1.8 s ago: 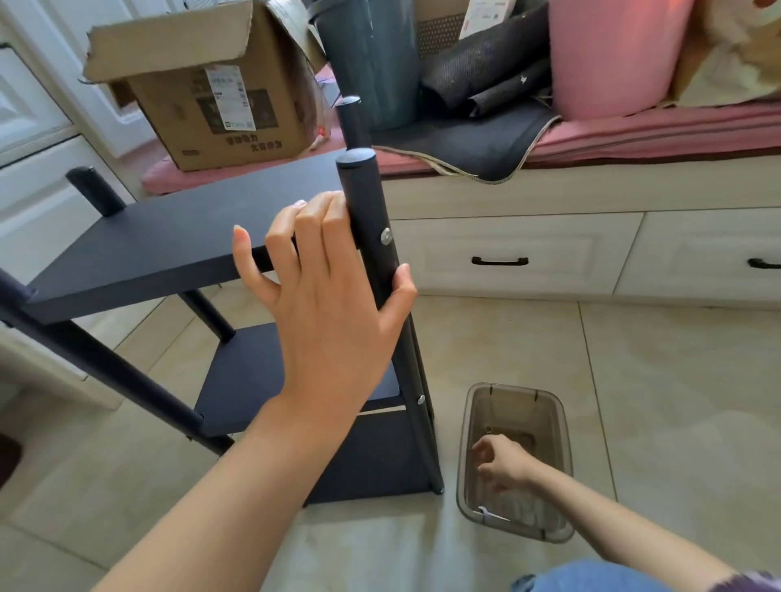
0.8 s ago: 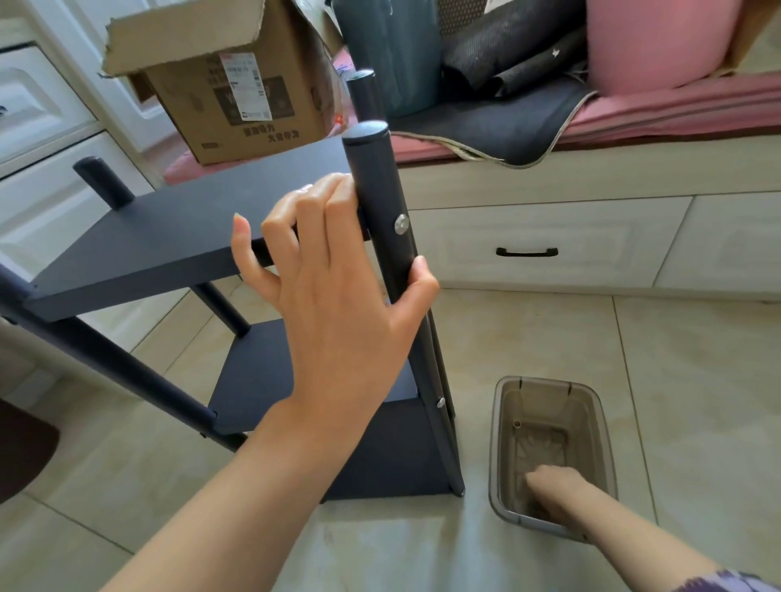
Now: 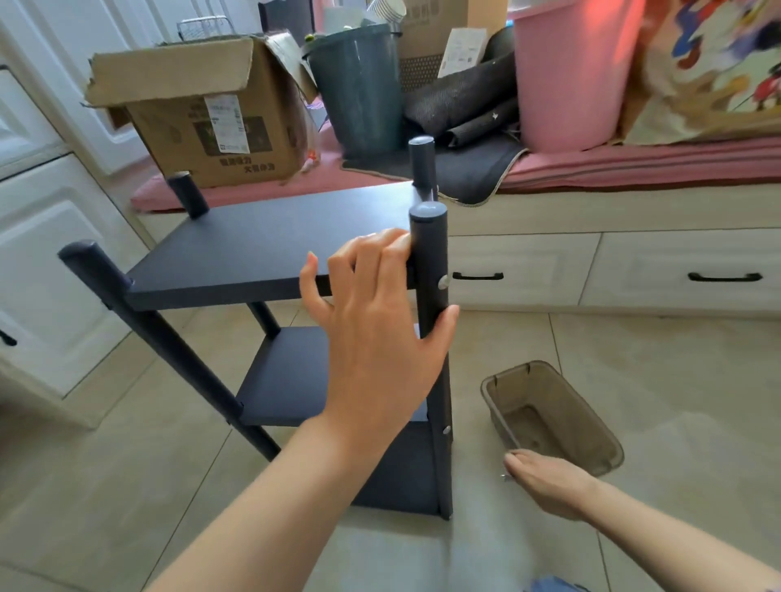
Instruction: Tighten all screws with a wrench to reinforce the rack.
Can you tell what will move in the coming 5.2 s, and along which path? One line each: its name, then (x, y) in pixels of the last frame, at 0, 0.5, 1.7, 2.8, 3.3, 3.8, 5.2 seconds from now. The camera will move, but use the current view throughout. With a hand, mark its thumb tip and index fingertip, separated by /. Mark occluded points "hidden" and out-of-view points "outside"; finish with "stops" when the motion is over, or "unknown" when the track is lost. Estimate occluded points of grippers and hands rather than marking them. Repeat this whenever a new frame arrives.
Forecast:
black three-tier rack: (299, 360) (305, 375) (300, 378) (259, 450) (276, 427) (219, 416) (228, 418)
small silver wrench: (505, 475) (519, 364) (489, 302) (365, 365) (329, 324) (196, 294) (197, 285)
translucent gray plastic bin: (552, 421) (536, 449) stops
left hand: (449, 304)/(412, 242) (466, 299)/(428, 247) (447, 337)/(452, 337) (338, 313)/(347, 283) (241, 201)/(287, 210) (94, 198)/(180, 207) (114, 203)/(198, 214)
right hand: (524, 471)/(513, 467) (525, 367)/(526, 374) (499, 311)/(485, 294) (390, 359)/(370, 358) (368, 336)/(349, 337) (252, 295)/(235, 305) (241, 291)/(222, 289)

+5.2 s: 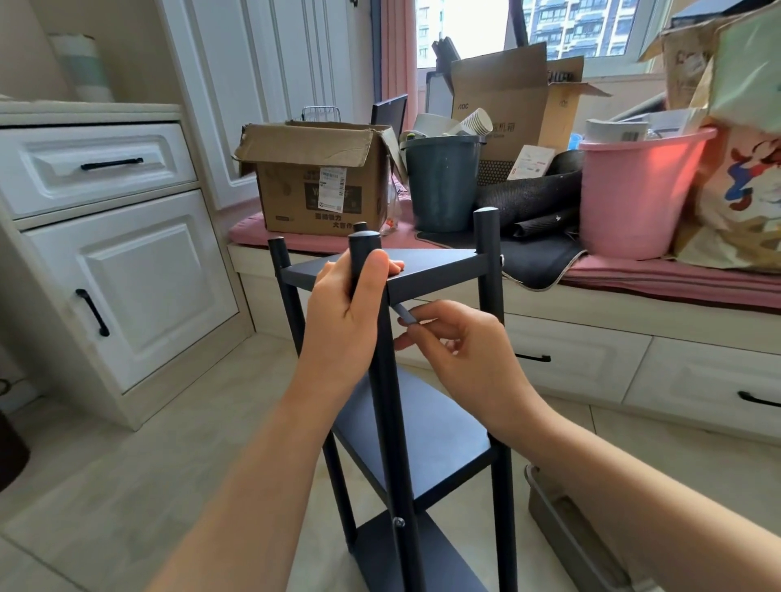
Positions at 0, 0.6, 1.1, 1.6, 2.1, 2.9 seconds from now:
black three-tier rack: (405, 421) (406, 422) (422, 420) (418, 419) (421, 429) (373, 404)
small silver wrench: (405, 315) (403, 318) hidden hidden hidden outside
left hand: (377, 251)/(405, 266) (377, 249)/(407, 264) (388, 244)/(416, 266) (383, 243)/(413, 266) (411, 248)/(433, 267) (371, 307)/(343, 245)
right hand: (407, 326)/(399, 321) (409, 331)/(399, 331) (390, 327)/(380, 336) (405, 335)/(387, 331) (417, 342)/(400, 344) (299, 493)/(294, 505)

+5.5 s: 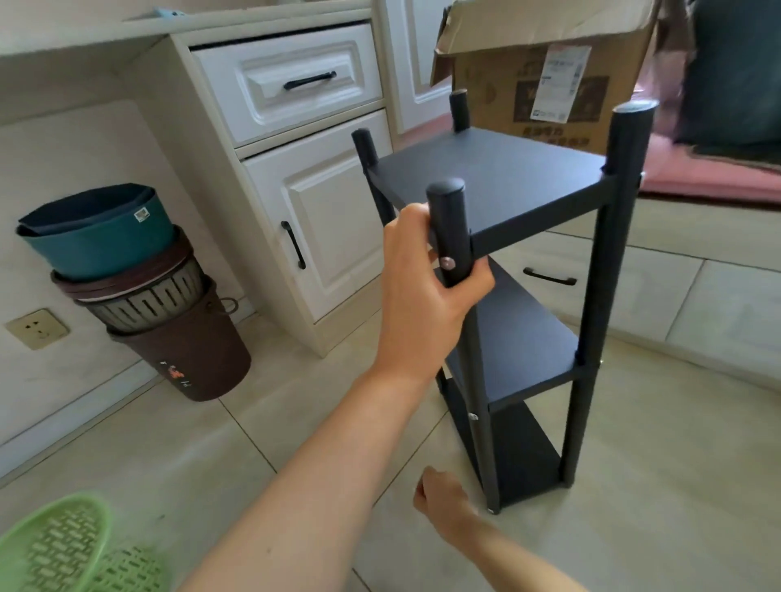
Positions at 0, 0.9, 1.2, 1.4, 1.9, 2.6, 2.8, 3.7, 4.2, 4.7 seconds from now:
black three-tier rack: (506, 330) outside hidden hidden hidden hidden hidden hidden hidden hidden
left hand: (489, 253)/(458, 227) outside unknown

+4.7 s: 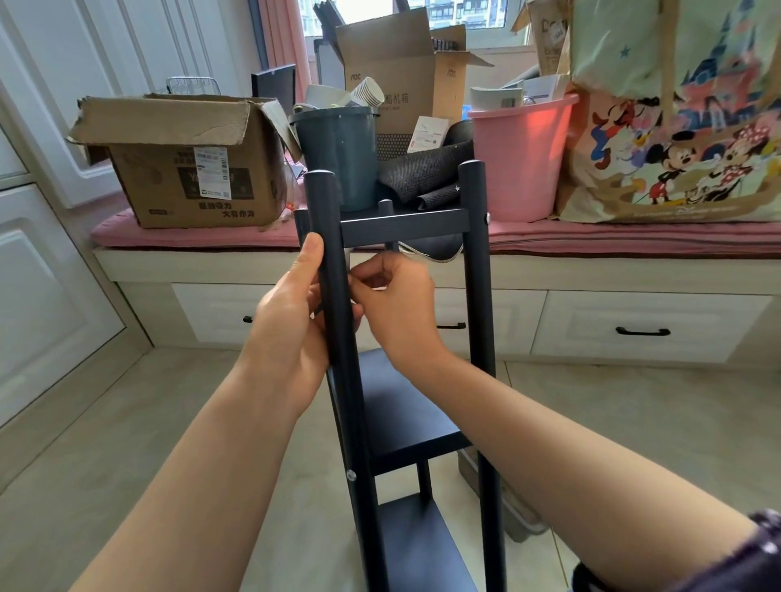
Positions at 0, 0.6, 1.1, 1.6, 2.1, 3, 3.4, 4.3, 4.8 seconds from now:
small silver wrench: hidden hidden (372, 261) (367, 257) (371, 253) (362, 258) (350, 258) (522, 245) (492, 255)
left hand: (322, 233)/(351, 253) (321, 232)/(356, 258) (320, 231)/(347, 262) (319, 228)/(346, 262) (320, 228)/(346, 258) (322, 229)/(350, 264) (324, 235)/(357, 257) (358, 273)/(334, 268) (320, 271)/(314, 259)
right hand: (346, 277)/(349, 281) (354, 290)/(343, 287) (385, 275)/(383, 278) (377, 264)/(372, 262) (388, 260)/(372, 271) (364, 266)/(356, 278) (346, 267)/(341, 291) (527, 265)/(508, 279) (496, 275)/(484, 288)

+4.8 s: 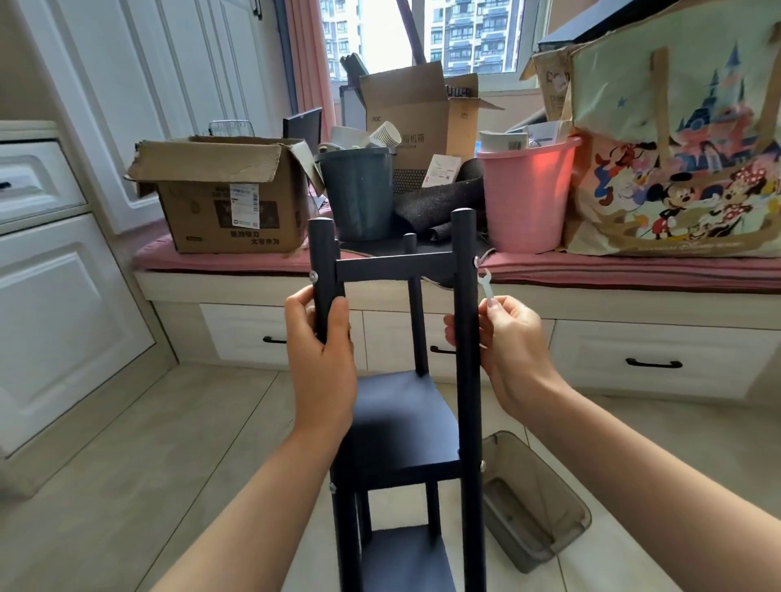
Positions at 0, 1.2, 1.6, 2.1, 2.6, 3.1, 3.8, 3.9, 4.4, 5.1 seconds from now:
black three-tier rack: (397, 421) (318, 426) (316, 421) (359, 423) (351, 423) (348, 424) (355, 423) stops
small silver wrench: (487, 287) (354, 259) (360, 288) (372, 300) (340, 295) (330, 292) (334, 286) (335, 286) (340, 286) (347, 286)
left hand: (337, 297)/(333, 287) (320, 348)/(345, 371) (325, 331)/(336, 363) (336, 328)/(346, 363) (310, 329)/(324, 372) (305, 330)/(317, 373) (323, 334)/(333, 378) (324, 336)/(335, 378) (321, 334)/(330, 378) (318, 335)/(326, 381)
right hand: (491, 304)/(479, 315) (355, 279)/(335, 292) (364, 302)/(350, 310) (379, 317)/(369, 319) (351, 313)/(339, 323) (340, 304)/(328, 314) (340, 292)/(333, 304) (337, 294)/(330, 302) (326, 298)/(323, 318) (352, 293)/(346, 312)

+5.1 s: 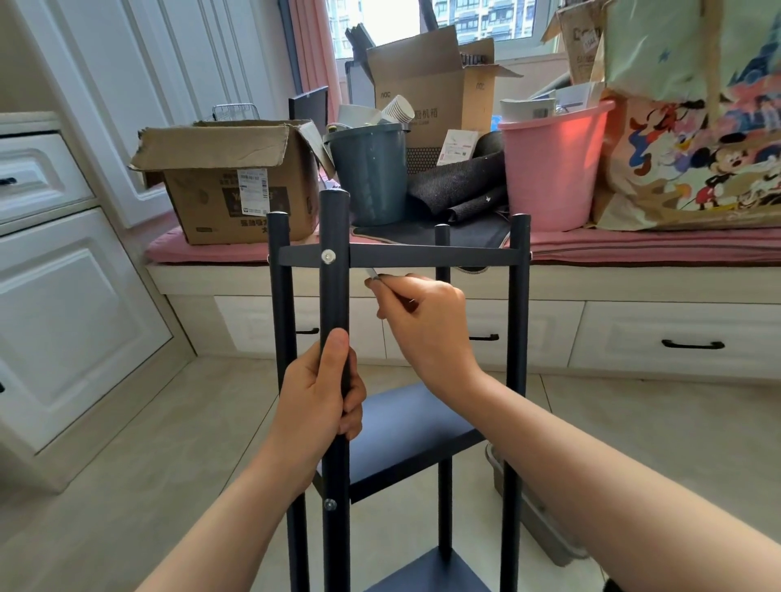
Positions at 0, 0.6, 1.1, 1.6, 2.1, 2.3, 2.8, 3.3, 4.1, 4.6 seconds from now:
small silver wrench: (372, 273) (360, 274) (363, 277) (366, 280) (378, 275) (375, 275) (360, 274) (351, 277) (525, 312) (523, 318)
left hand: (346, 330)/(356, 381) (347, 332)/(357, 381) (346, 330)/(357, 382) (335, 326)/(344, 377) (346, 328)/(356, 376) (351, 329)/(357, 379) (345, 333)/(352, 379) (327, 329)/(337, 370) (360, 354)/(339, 375) (352, 348)/(332, 370)
right hand: (379, 281)/(372, 303) (360, 281)/(351, 294) (349, 279)/(345, 297) (376, 296)/(369, 313) (386, 284)/(380, 300) (379, 283)/(373, 302) (355, 285)/(350, 296) (352, 290)/(343, 299) (524, 327)/(520, 336) (522, 333)/(512, 338)

